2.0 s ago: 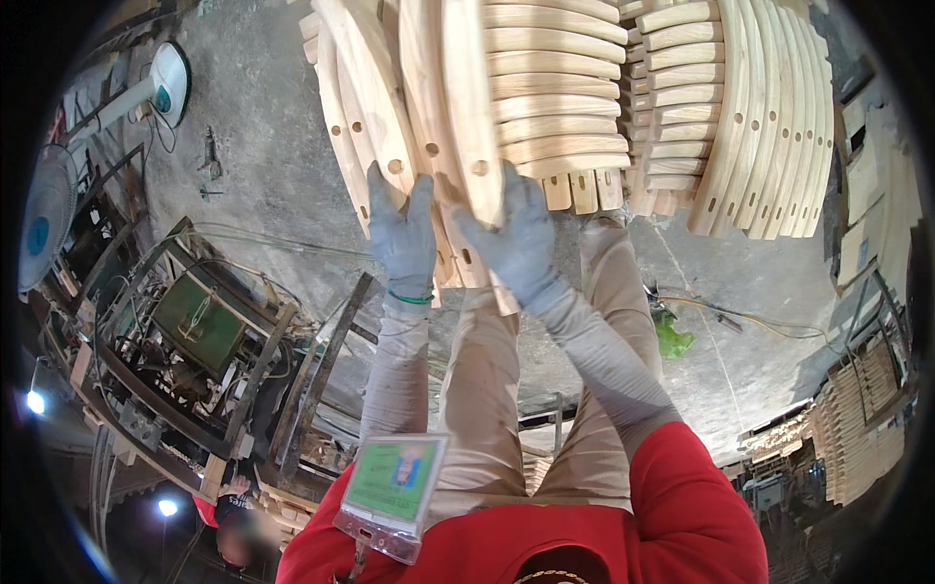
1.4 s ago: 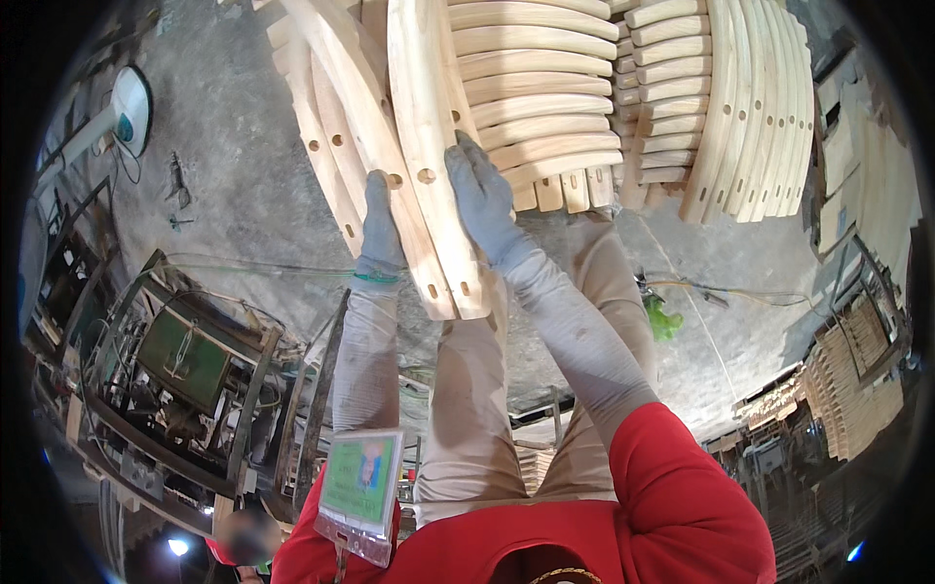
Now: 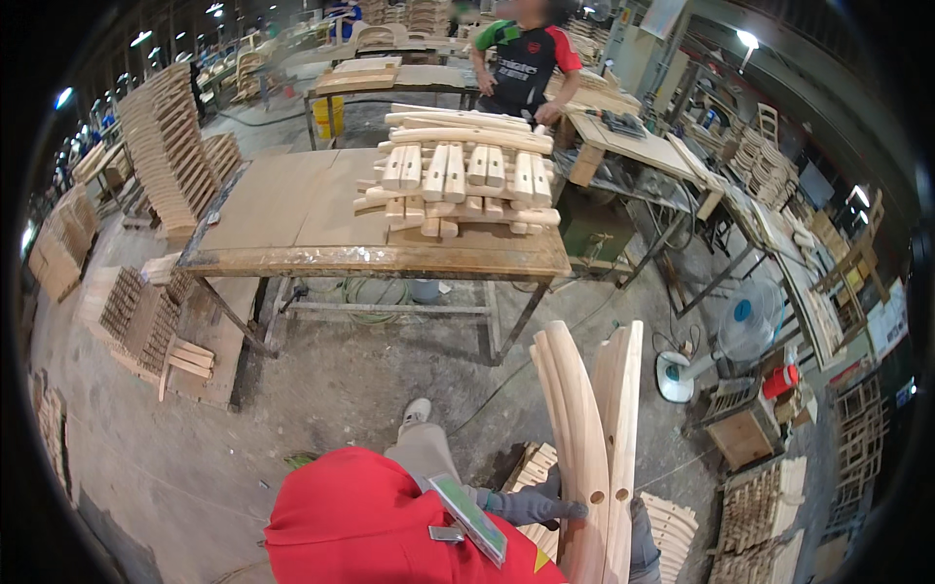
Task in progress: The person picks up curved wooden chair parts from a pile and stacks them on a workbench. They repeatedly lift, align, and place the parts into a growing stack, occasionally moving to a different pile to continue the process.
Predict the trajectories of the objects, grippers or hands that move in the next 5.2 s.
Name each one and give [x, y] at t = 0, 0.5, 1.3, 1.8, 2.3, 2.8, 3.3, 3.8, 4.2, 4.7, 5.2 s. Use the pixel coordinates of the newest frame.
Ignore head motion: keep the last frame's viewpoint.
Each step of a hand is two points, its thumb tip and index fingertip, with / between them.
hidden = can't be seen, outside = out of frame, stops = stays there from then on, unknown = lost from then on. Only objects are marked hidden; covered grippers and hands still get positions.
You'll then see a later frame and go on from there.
bundle of curved wooden chair parts: [599, 474] [444, 221] [458, 126] [467, 113] [473, 108] [487, 110] [480, 131] [465, 61] [401, 48] [434, 114] [483, 165]
pair of curved wooden chair parts: hidden hidden hidden hidden [452, 197] [477, 238] [473, 224] [449, 182] [454, 159] [542, 183] [532, 182]
left hand: [581, 501]/[574, 465] [449, 265]/[460, 257] [472, 148]/[479, 147] [462, 145]/[470, 147] [416, 92]/[412, 93] [462, 125]/[466, 99] [464, 147]/[482, 120] [442, 68]/[469, 38] [364, 59]/[389, 20] [428, 104]/[454, 92] [479, 145]/[507, 144]
right hand: [628, 495]/[616, 478] [485, 233]/[474, 239] [469, 124]/[469, 151] [472, 121]/[467, 134] [481, 157]/[470, 124] [496, 207]/[483, 176] [494, 208]/[485, 177] [476, 160]/[464, 132] [471, 137]/[461, 111] [521, 144]/[544, 137] [520, 148]/[543, 140]

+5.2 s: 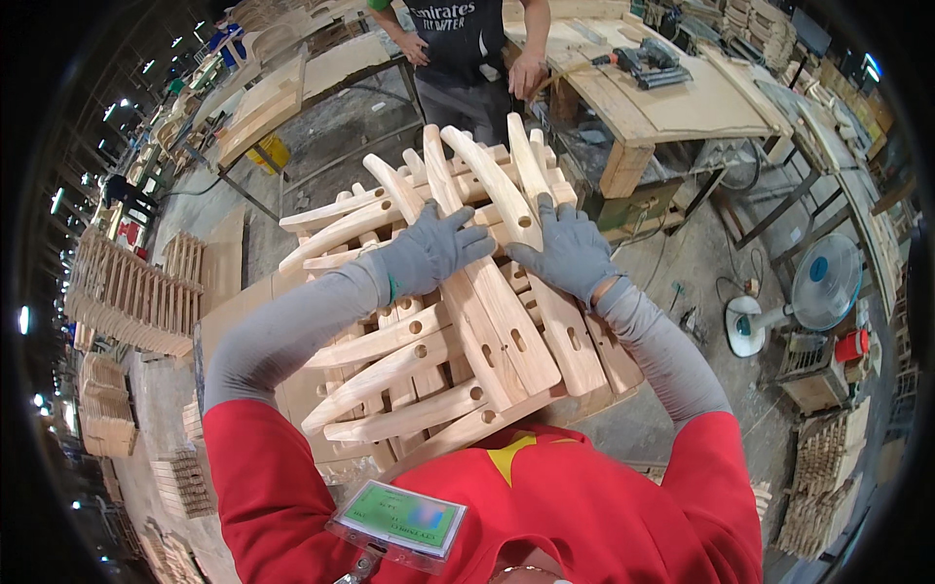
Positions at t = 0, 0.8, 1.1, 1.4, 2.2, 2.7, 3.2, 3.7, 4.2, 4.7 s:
bundle of curved wooden chair parts: [460, 270] [453, 302] [459, 295] [451, 296] [509, 230] [509, 230] hidden hidden hidden hidden
pair of curved wooden chair parts: [548, 248] [515, 248] [518, 237] [524, 249] [546, 330] [546, 330] hidden hidden hidden hidden
pair of curved wooden chair parts: hidden hidden hidden hidden [645, 521] [645, 521] [645, 521] [645, 521] [648, 521] [644, 551]
pair of curved wooden chair parts: hidden hidden hidden hidden outside outside outside outside outside [631, 567]
left hand: [438, 266]/[487, 241] [456, 292]/[491, 270] [447, 328]/[504, 289] [456, 340]/[506, 302] [590, 317]/[619, 285] [656, 374]/[696, 337] [598, 566]/[625, 551] [601, 559]/[618, 543] [632, 526]/[647, 505] [632, 556]/[638, 537]
right hand: [516, 248]/[550, 197] [493, 233]/[529, 185] [516, 267]/[542, 210] [578, 306]/[583, 262] outside outside outside outside [598, 582]/outside [616, 558]/[615, 576]

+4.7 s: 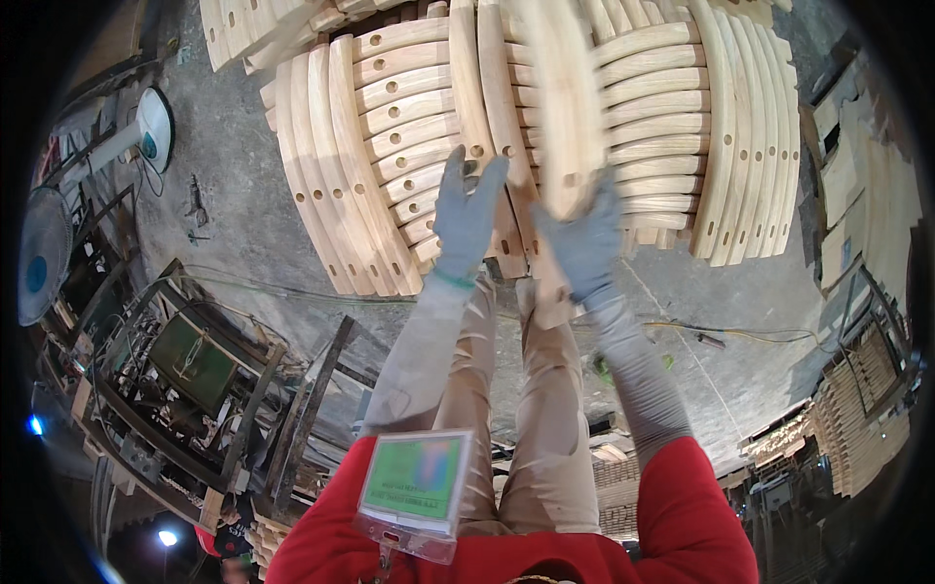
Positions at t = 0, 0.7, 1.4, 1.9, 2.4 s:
pair of curved wooden chair parts: [489, 139] [433, 157] [453, 156] stops
pair of curved wooden chair parts: [570, 146] [506, 149] [485, 155] stops
pair of curved wooden chair parts: [351, 175] [351, 175] [351, 175] [356, 178] [375, 171]
pair of curved wooden chair parts: [733, 146] [733, 146] [733, 146] [703, 139] [663, 141]
left hand: [519, 168]/[465, 154] [447, 145]/[413, 123] [408, 184]/[385, 168] [402, 187]/[351, 192] [411, 180]/[332, 175]
right hand: [541, 206]/[618, 168] [511, 182]/[544, 150] [613, 178]/[653, 156] [668, 166]/[701, 183] [631, 182]/[697, 162]

